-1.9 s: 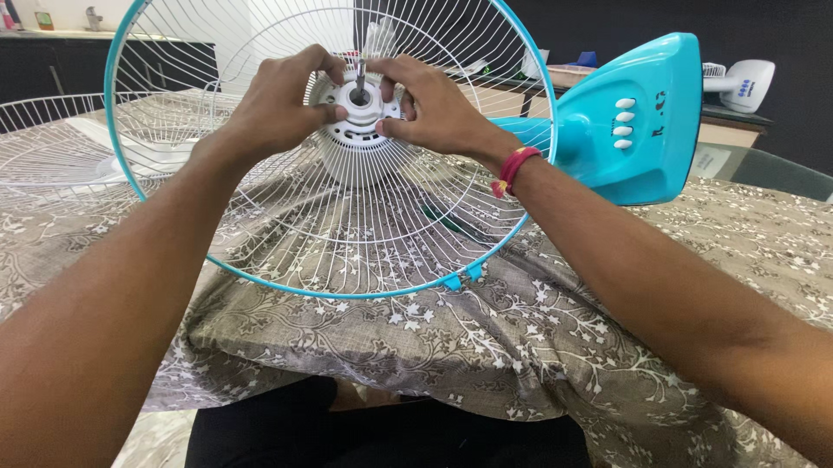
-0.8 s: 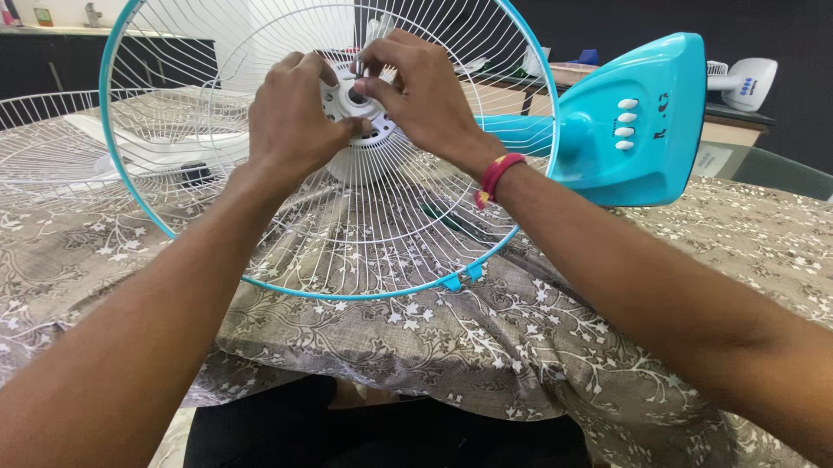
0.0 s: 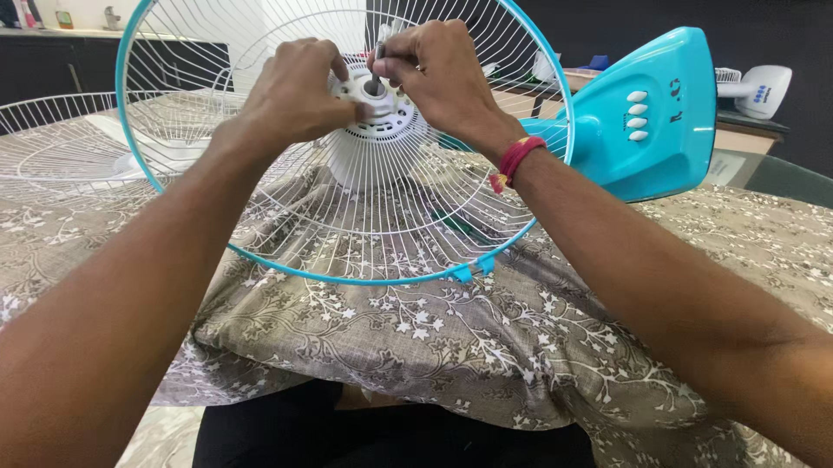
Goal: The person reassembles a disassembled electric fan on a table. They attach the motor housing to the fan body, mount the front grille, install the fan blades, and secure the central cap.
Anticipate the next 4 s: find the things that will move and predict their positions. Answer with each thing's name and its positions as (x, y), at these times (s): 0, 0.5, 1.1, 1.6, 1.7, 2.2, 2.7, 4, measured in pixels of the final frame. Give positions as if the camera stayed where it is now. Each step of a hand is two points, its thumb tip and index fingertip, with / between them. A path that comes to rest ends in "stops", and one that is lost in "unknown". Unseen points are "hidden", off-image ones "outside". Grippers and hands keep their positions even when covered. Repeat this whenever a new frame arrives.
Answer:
left hand: (363, 119)/(337, 83) (346, 81)/(328, 81) (362, 106)/(368, 81) (353, 126)/(322, 106) (392, 153)/(323, 120) (400, 175)/(331, 89) (388, 118)/(322, 84) (370, 117)/(335, 103)
right hand: (378, 60)/(377, 64) (370, 68)/(366, 63) (376, 69)/(376, 76) (369, 69)/(367, 60) stops

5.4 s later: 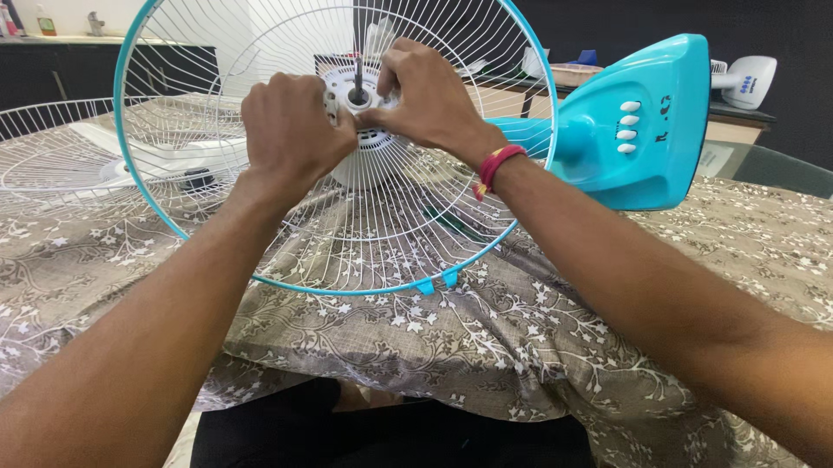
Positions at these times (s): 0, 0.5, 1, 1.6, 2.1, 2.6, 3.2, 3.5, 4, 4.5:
left hand: (345, 110)/(317, 118) (344, 118)/(328, 115) (325, 98)/(318, 97) (268, 126)/(269, 109) (350, 144)/(317, 117) (340, 109)/(338, 102) (374, 123)/(330, 100) (392, 127)/(335, 100) (379, 131)/(343, 113) (352, 129)/(338, 113)
right hand: (357, 122)/(396, 99) (386, 137)/(356, 76) (369, 126)/(385, 95) (372, 124)/(398, 105) (374, 132)/(393, 103) (377, 131)/(392, 125) (385, 130)/(373, 87) (393, 104)/(367, 82) (396, 120)/(375, 88) (377, 156)/(388, 108)

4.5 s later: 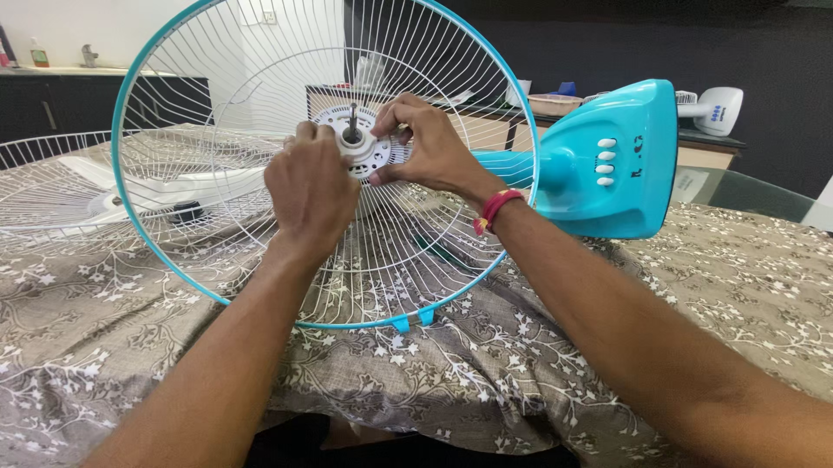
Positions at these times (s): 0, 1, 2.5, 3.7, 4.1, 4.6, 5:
left hand: (344, 160)/(330, 145) (380, 162)/(327, 150) (334, 156)/(348, 122) (338, 147)/(355, 118) (342, 140)/(361, 124) (361, 162)/(335, 120) (362, 156)/(336, 133)
right hand: (368, 187)/(379, 141) (370, 177)/(362, 89) (366, 170)/(397, 152) (366, 175)/(377, 156) (367, 178)/(368, 165) (358, 173)/(369, 109) (356, 172)/(358, 120)

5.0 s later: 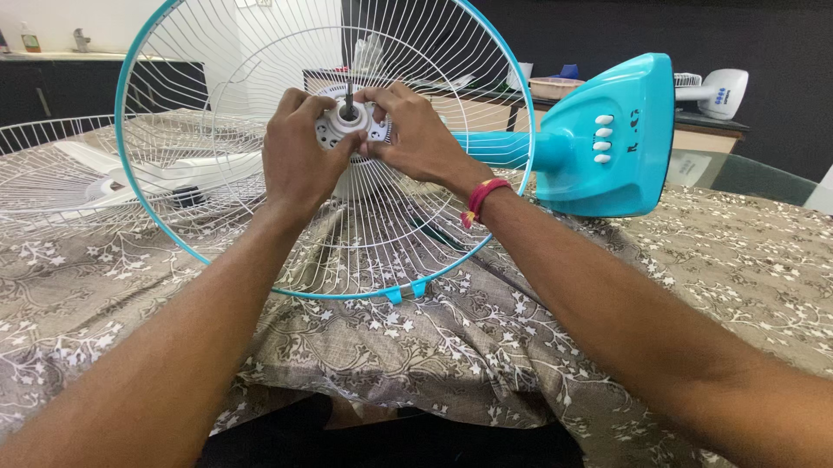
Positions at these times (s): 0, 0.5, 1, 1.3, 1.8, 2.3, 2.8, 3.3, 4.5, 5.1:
left hand: (359, 138)/(332, 114) (317, 138)/(327, 109) (321, 140)/(324, 120) (324, 149)/(326, 116) (318, 150)/(332, 108) (317, 152)/(326, 102) (344, 144)/(323, 118) (328, 139)/(325, 114) (266, 128)/(290, 108) (133, 197)/(79, 198)
right hand: (353, 154)/(355, 101) (360, 142)/(357, 102) (348, 149)/(370, 106) (329, 145)/(375, 114) (331, 140)/(375, 128) (337, 138)/(377, 121) (354, 143)/(377, 121) (368, 154)/(377, 126) (368, 159)/(374, 133) (373, 156)/(376, 133)

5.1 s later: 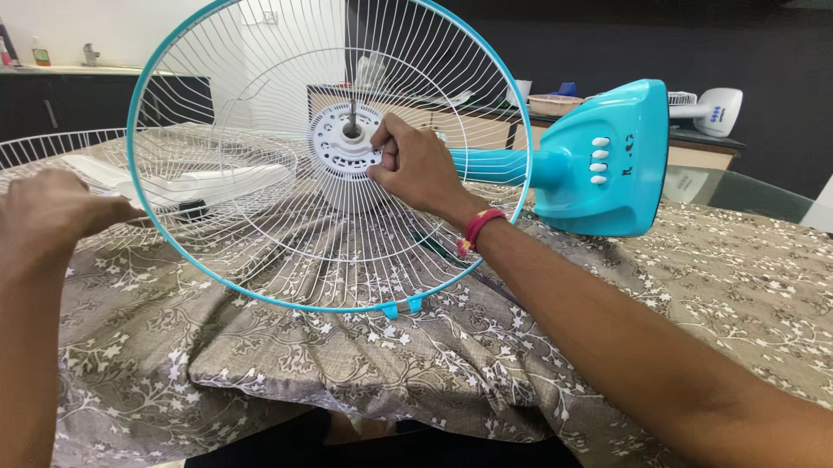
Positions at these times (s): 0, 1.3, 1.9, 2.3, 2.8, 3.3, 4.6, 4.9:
translucent three-blade fan propeller: (154, 190) (275, 47) (378, 84) (367, 96) (349, 90) (342, 78) (350, 99) (349, 114)
left hand: (138, 212)/(85, 212) (274, 121)/(288, 126) (308, 196)/(319, 197) (330, 207)/(333, 182) (335, 83)/(314, 109) (320, 69)/(330, 93) (349, 86)/(327, 102) (346, 100)/(327, 128)
right hand: (376, 174)/(379, 152) (375, 157)/(379, 132) (481, 76)/(425, 69) (475, 67)/(390, 75) (443, 90)/(380, 95) (392, 125)/(378, 104) (410, 108)/(382, 113) (427, 106)/(427, 122)

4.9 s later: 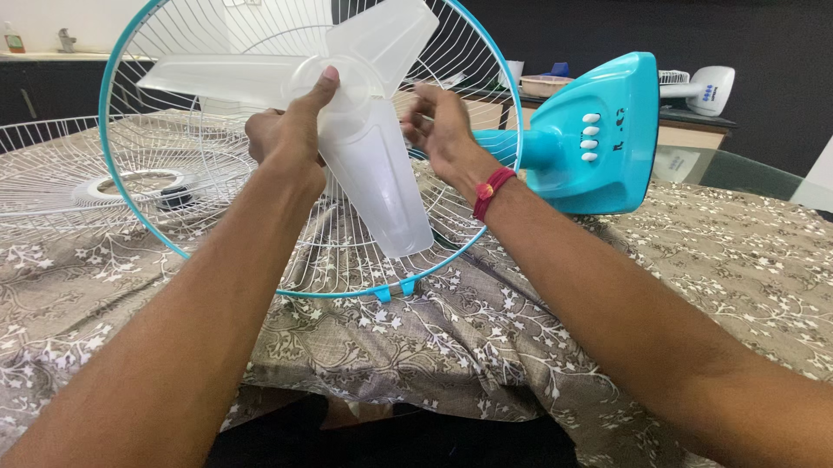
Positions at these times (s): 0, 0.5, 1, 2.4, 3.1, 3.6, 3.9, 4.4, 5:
left hand: (331, 77)/(313, 107) (331, 76)/(254, 89) (339, 86)/(333, 83) (326, 80)/(326, 86) (331, 85)/(328, 83) (333, 82)/(330, 83) (331, 81)/(329, 82) (327, 86)/(335, 79) (335, 81)/(327, 81)
right hand: (417, 84)/(417, 101) (378, 96)/(388, 40) (391, 73)/(395, 79) (404, 54)/(411, 72) (397, 72)/(409, 87) (389, 102)/(402, 122) (388, 77)/(399, 84) (380, 97)/(392, 37) (401, 71)/(418, 94)

